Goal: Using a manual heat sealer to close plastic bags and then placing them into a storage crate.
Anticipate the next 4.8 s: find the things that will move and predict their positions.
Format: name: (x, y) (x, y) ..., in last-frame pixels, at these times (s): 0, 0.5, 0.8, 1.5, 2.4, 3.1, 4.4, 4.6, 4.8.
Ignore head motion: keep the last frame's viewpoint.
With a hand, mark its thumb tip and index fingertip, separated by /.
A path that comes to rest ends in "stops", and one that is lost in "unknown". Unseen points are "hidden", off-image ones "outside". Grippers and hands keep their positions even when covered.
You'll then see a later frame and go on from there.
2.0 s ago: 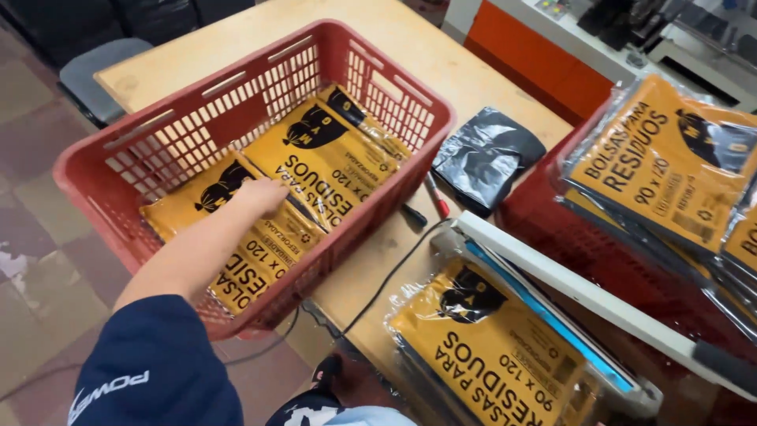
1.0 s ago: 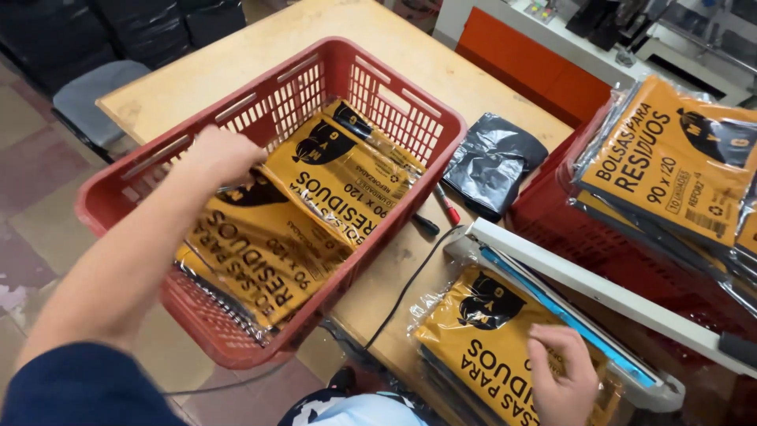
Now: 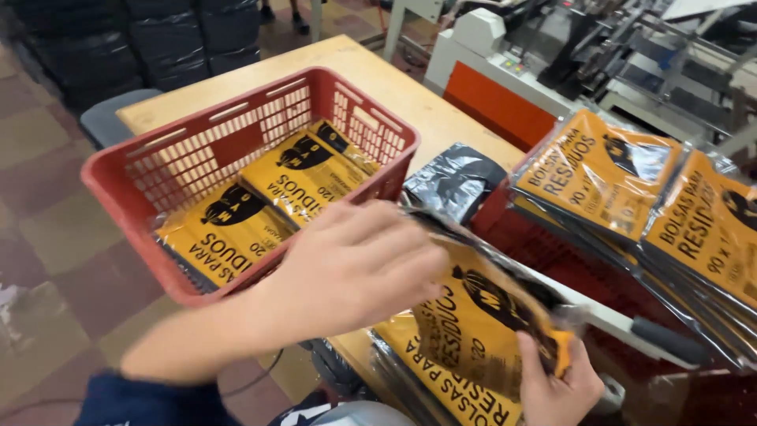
yellow pack of trash bags: (479, 314) (445, 364) (438, 377) (437, 370) (433, 370) (446, 363) (434, 363) (436, 357) (433, 370)
left hand: (445, 268)/(433, 267) (438, 308)/(437, 300) (453, 304)/(454, 306) (452, 278)/(451, 279) (443, 343)/(457, 328) (473, 314)/(472, 318) (471, 329)/(453, 323) (473, 328)/(453, 317) (444, 300)/(440, 295)
right hand: (525, 331)/(546, 338) (513, 365)/(517, 353) (534, 359)/(527, 357) (521, 351)/(538, 342) (485, 334)/(492, 332) (478, 323)/(480, 319) (484, 315)/(477, 329) (498, 321)/(500, 340) (516, 349)/(517, 348)

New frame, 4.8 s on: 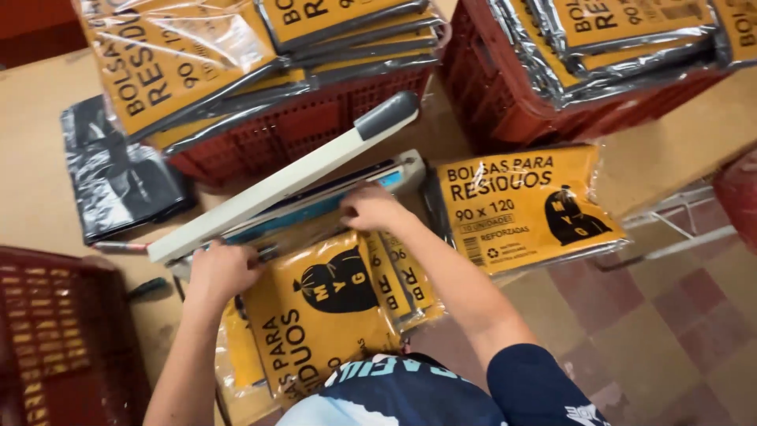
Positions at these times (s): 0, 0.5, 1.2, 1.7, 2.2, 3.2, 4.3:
yellow pack of trash bags: (322, 314) (319, 319) (324, 311) (326, 303) (327, 303) (320, 296) (317, 299)
white heat sealer lever with black grip: (287, 181) (287, 181) (287, 181) (287, 181) (287, 181) (290, 201) (289, 201)
left hand: (259, 269)/(253, 267) (237, 276)/(234, 273) (230, 250)/(229, 248) (231, 248)/(222, 249) (231, 246)/(221, 246) (241, 248)/(232, 257) (255, 253)/(236, 264)
right hand: (341, 220)/(341, 215) (339, 230)/(347, 226) (347, 207)/(350, 209) (348, 186)/(351, 183) (316, 200)/(321, 198) (284, 189)/(314, 185) (284, 190)/(315, 187)

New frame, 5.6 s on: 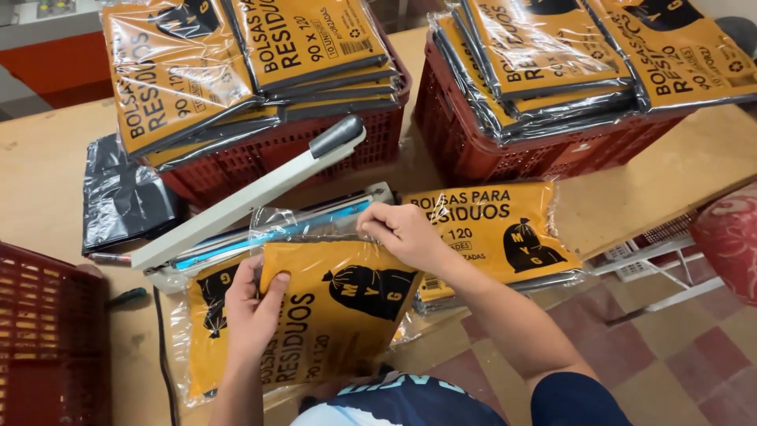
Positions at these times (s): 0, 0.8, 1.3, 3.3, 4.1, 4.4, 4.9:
yellow pack of trash bags: (331, 314) (454, 248) (480, 233) hidden (493, 232) stops
yellow pack of trash bags: hidden hidden hidden outside outside outside (209, 337)
left hand: (283, 275)/(279, 261) (389, 235)/(347, 192) (436, 237)/(400, 222) outside outside outside (99, 312)/(108, 300)
right hand: (364, 223)/(359, 234) (541, 224)/(542, 214) (523, 217)/(561, 215) (284, 304)/(285, 290) (197, 338)/(200, 337) (77, 339)/(72, 279) (279, 266)/(276, 250)

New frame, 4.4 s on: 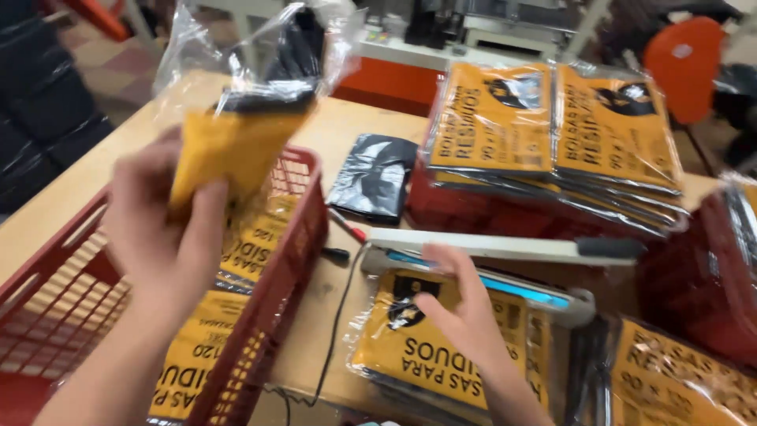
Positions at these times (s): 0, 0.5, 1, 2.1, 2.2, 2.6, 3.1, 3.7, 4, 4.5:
yellow pack of trash bags: (242, 160) (465, 346) (464, 367) (447, 360) (446, 360) (445, 360) (450, 354) (445, 354) (446, 353) (446, 342)
white heat sealer lever with black grip: (503, 247) (503, 247) (503, 247) (503, 247) (503, 247) (503, 247) (503, 247) (497, 244) (479, 258) (472, 258)
left hand: (210, 178)/(184, 162) (412, 275)/(418, 270) (433, 266)/(430, 270) (404, 267)/(403, 272) (406, 265)/(403, 272) (404, 264)/(402, 263) (409, 263)/(415, 262) (406, 261)/(400, 258) (405, 261)/(397, 259) (426, 279)/(406, 274)
right hand: (418, 290)/(427, 245) (526, 322)/(530, 307) (542, 296)/(526, 298) (520, 289)/(517, 288) (518, 286)/(517, 283) (523, 289)/(524, 286) (519, 282)/(513, 279) (493, 229)/(500, 231) (485, 243)/(491, 251) (475, 249)/(488, 258)

